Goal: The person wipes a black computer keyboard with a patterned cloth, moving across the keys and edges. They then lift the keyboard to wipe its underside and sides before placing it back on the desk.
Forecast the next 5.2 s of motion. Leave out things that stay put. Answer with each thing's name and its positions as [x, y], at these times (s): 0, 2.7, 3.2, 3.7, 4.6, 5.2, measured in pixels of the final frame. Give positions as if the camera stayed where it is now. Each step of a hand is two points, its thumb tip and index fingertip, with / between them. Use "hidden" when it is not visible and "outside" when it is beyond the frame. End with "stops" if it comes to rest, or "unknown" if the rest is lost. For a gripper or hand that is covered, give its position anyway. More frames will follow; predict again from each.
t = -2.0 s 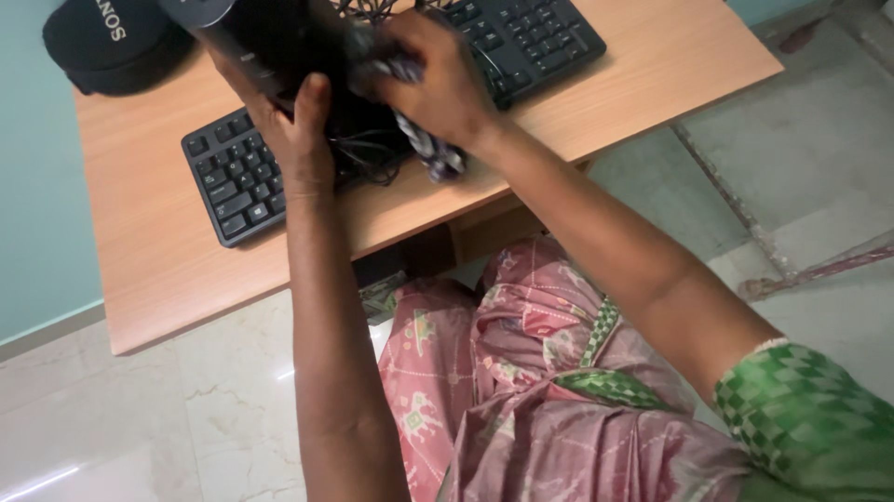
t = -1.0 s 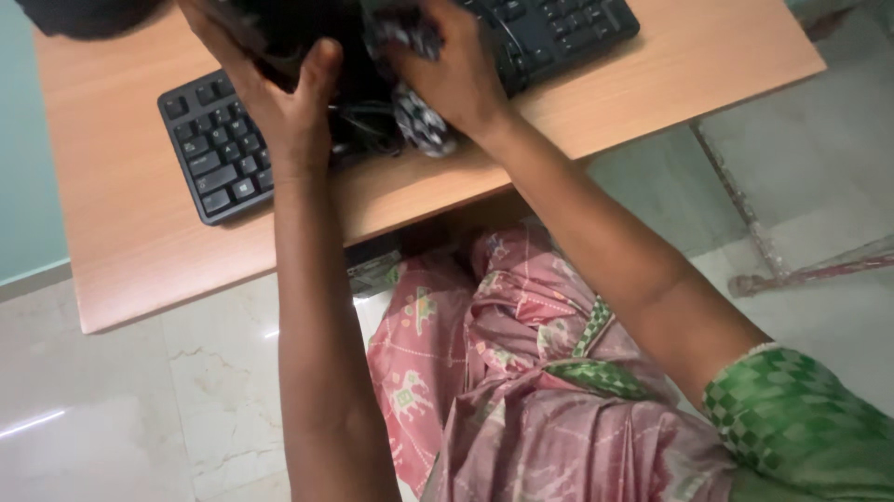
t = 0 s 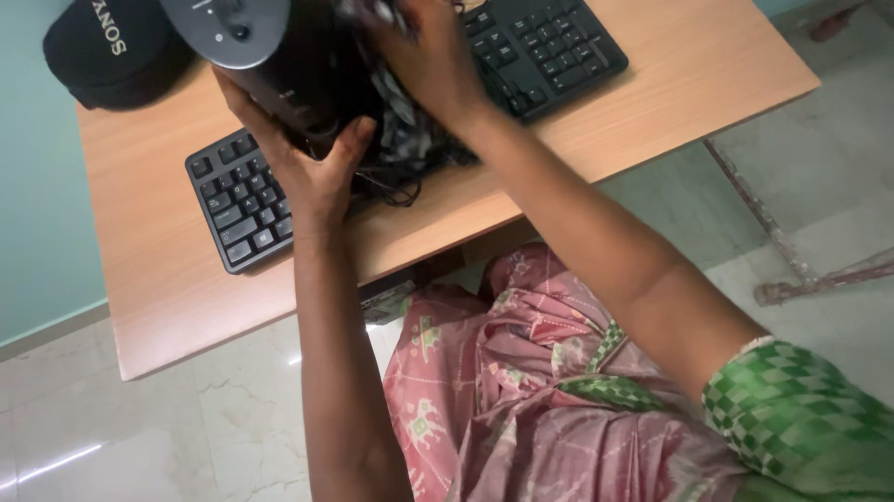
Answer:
black cylindrical speaker: [286, 67] [301, 74] [309, 89] [316, 104] [348, 73] [343, 80]
black and white patterned cloth: [398, 98] [383, 65] [239, 183] [207, 253] [278, 106] [266, 101]
left hand: [374, 129]/[223, 71] [382, 129]/[224, 66] [393, 139]/[295, 69] [381, 136]/[236, 67] [294, 130]/[264, 88] [292, 142]/[260, 87]
right hand: [359, 10]/outside outside/[379, 7] [90, 115]/[109, 59] [265, 84]/[282, 45] [348, 161]/[379, 8] [343, 166]/[381, 14]

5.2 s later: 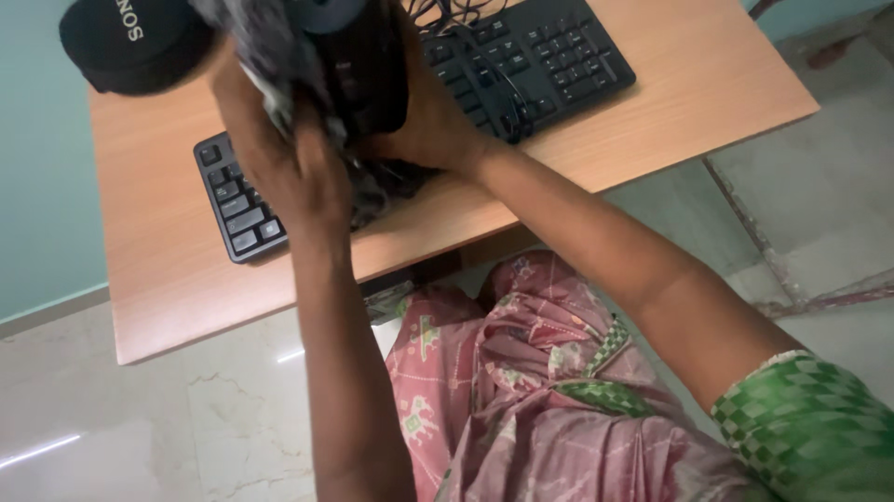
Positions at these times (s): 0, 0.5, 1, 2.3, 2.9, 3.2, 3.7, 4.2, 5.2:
black cylindrical speaker: [356, 63] [362, 71] [367, 73] [361, 65] [362, 55] [362, 44] [368, 52] [380, 53] [366, 60]
black and white patterned cloth: [286, 70] [284, 64] [299, 91] [300, 72] [290, 63] [305, 78] [323, 101] [324, 95] [293, 100]
left hand: [305, 118]/[278, 58] [296, 102]/[242, 33] [296, 96]/[251, 45] [293, 79]/[265, 39] [287, 71]/[255, 30] [328, 101]/[312, 78] [351, 126]/[319, 95] [329, 111]/[291, 66] [330, 153]/[304, 113]
right hand: [350, 150]/outside [354, 146]/outside [356, 130]/[398, 4] [370, 119]/[379, 10] [363, 121]/outside [360, 110]/outside [364, 97]/[395, 6] [372, 112]/[393, 15] [370, 119]/[383, 18]

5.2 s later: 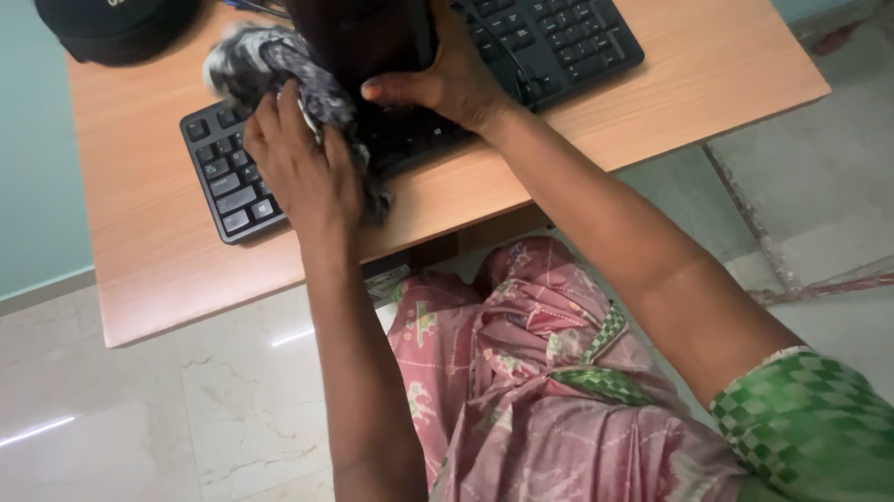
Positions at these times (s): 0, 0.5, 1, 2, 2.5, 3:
black and white patterned cloth: [291, 81] [318, 98] [335, 107] [367, 172] [282, 46] [319, 80]
left hand: [328, 137]/[302, 94] [340, 153]/[320, 105] [339, 136]/[311, 81] outside [246, 86]/[249, 34] [340, 90]/[303, 46]
right hand: [371, 102]/outside [371, 84]/[381, 5] [374, 85]/outside [367, 103]/outside [372, 97]/outside [375, 84]/outside

